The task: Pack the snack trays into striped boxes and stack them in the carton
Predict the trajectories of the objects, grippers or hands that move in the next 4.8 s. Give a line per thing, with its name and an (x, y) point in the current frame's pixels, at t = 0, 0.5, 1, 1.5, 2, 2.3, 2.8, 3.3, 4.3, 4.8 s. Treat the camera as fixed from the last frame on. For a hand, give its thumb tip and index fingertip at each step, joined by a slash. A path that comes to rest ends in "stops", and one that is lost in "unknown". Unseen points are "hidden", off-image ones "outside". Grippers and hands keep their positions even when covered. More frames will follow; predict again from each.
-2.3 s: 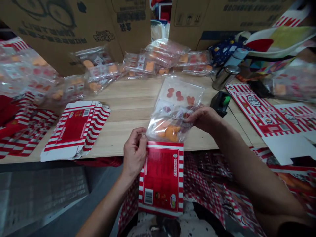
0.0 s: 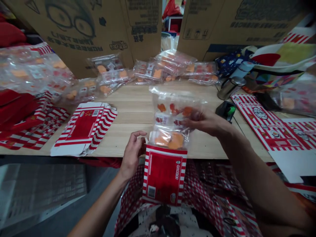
red and white striped box: (165, 174) (161, 174) (163, 117) (159, 119) (162, 115) (163, 116) (161, 112) (161, 110) (160, 114) (161, 116)
clear wrapped snack tray: (174, 120) (161, 130) (159, 96) (158, 114) (162, 109) (163, 111) (161, 103) (160, 100) hidden hidden
left hand: (144, 139)/(146, 137) (148, 140)/(143, 132) (149, 105)/(146, 93) (144, 110)/(137, 98) (150, 115)/(151, 112) (151, 116)/(152, 113) (145, 111)/(139, 104) (148, 103)/(147, 99) (158, 108)/(153, 103) (153, 107)/(159, 106)
right hand: (179, 125)/(175, 117) (171, 138)/(166, 137) (190, 97)/(179, 87) (176, 115)/(177, 119) (182, 115)/(174, 104) (185, 113)/(182, 115) (184, 110)/(185, 98) (179, 101)/(176, 96) (176, 106)/(167, 103) (181, 110)/(173, 108)

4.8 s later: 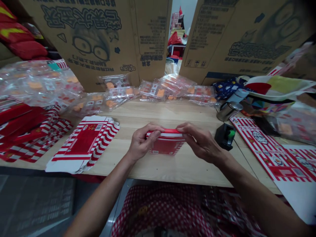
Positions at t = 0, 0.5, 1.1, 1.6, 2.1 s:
red and white striped box: (166, 142) (170, 145) (191, 145) (198, 147) (195, 147)
black tape dispenser: (225, 136) (225, 136) (225, 136) (225, 136) (235, 141)
left hand: (159, 132)/(164, 132) (166, 141)/(169, 136) (192, 138)/(193, 135) (193, 144)/(196, 144) (190, 143)/(194, 143)
right hand: (185, 137)/(178, 134) (187, 142)/(175, 137) (227, 139)/(228, 141) (240, 149)/(241, 152) (233, 154)/(236, 161)

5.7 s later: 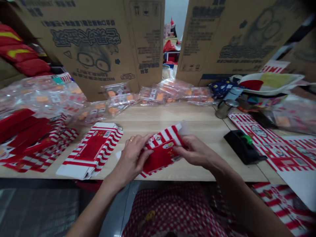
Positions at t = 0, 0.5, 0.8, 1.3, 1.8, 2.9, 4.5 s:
black tape dispenser: (243, 146) (243, 146) (243, 146) (243, 146) (243, 146) (243, 146) (249, 142)
red and white striped box: (158, 153) (172, 140) (183, 146) (182, 135) (175, 171) (186, 190) (171, 131)
left hand: (154, 153)/(156, 136) (161, 140)/(164, 139) (173, 144)/(178, 143) (169, 149)/(171, 154) (163, 144)/(160, 136) (181, 162)/(181, 156) (165, 126)/(169, 118)
right hand: (171, 147)/(169, 147) (200, 125)/(190, 124) (196, 124)/(189, 129) (199, 116)/(194, 116) (183, 143)/(182, 145) (195, 161)/(185, 159) (250, 135)/(250, 124)

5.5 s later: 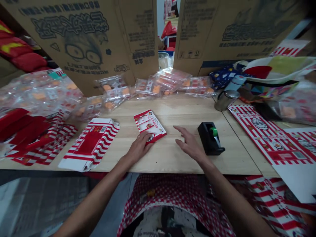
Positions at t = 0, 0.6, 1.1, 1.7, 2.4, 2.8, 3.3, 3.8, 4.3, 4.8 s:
black tape dispenser: (210, 138) (210, 138) (210, 138) (210, 138) (214, 130) (202, 136) (203, 139) stops
red and white striped box: (150, 126) (165, 128) (170, 141) (170, 126) (171, 126) (171, 126) (172, 127) (167, 129) (168, 125) (164, 125)
left hand: (154, 145)/(154, 135) (155, 124)/(155, 110) (167, 127)/(171, 120) (169, 124)/(173, 117) (171, 124)/(175, 117) (170, 122)/(173, 116) (167, 127)/(171, 124) (164, 129)/(163, 122) (168, 120)/(166, 120) (165, 116)/(163, 113)
right hand: (178, 140)/(174, 126) (182, 127)/(177, 106) (185, 130)/(179, 120) (224, 142)/(221, 142) (223, 140)/(227, 143) (220, 147)/(224, 149) (188, 135)/(183, 128) (168, 124)/(176, 109) (168, 125)/(177, 109) (175, 127)/(186, 105)

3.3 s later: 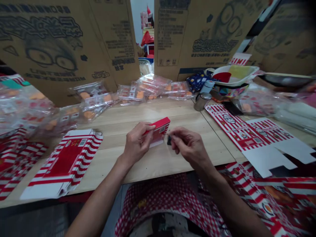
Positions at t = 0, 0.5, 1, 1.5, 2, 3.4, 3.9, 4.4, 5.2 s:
black tape dispenser: (169, 140) (169, 140) (169, 140) (169, 140) (182, 139) (203, 133) stops
red and white striped box: (158, 132) (154, 134) (154, 130) (150, 131) (142, 140) (142, 156) stops
clear wrapped snack tray: (98, 101) (98, 101) (98, 101) (98, 101) (98, 101) (98, 101) (96, 100) (95, 99) (192, 117)
left hand: (153, 133)/(157, 129) (151, 135)/(149, 128) (154, 126)/(151, 125) (150, 122)/(148, 119) (128, 140)/(121, 135) (112, 110)/(107, 109) unknown
right hand: (173, 138)/(168, 131) (154, 129)/(160, 114) (153, 130)/(161, 114) (161, 132)/(169, 110) (189, 146)/(190, 131) (180, 146)/(179, 136) unknown

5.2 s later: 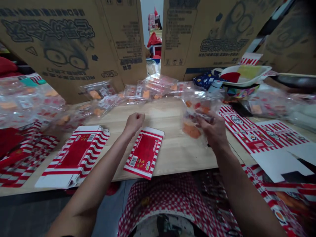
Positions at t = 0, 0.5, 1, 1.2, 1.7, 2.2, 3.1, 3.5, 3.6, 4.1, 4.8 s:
red and white striped box: (145, 153) (147, 160) (157, 167) (158, 182) (163, 193) (163, 197) (155, 131) (153, 131) (153, 132) (157, 131) (163, 151)
clear wrapped snack tray: (198, 115) (198, 107) (178, 101) (174, 116) (178, 125) (175, 126) (160, 89) (153, 117) (153, 118) (157, 117) (164, 128)
left hand: (146, 113)/(146, 119) (145, 129)/(140, 130) (148, 134)/(148, 136) (148, 138)/(147, 137) (148, 147)/(149, 144) (151, 147)/(147, 152) (143, 116)/(136, 110) (139, 122)/(136, 110) (134, 118)/(137, 111) (145, 118)/(143, 119) (152, 127)/(155, 128)
right hand: (194, 116)/(195, 113) (197, 111)/(198, 106) (177, 108)/(178, 102) (174, 117)/(172, 110) (180, 135)/(178, 133) (181, 142)/(187, 146) (182, 94)/(191, 42) (166, 121)/(153, 118) (165, 123)/(156, 120) (176, 122)/(167, 110) (174, 127)/(172, 111)

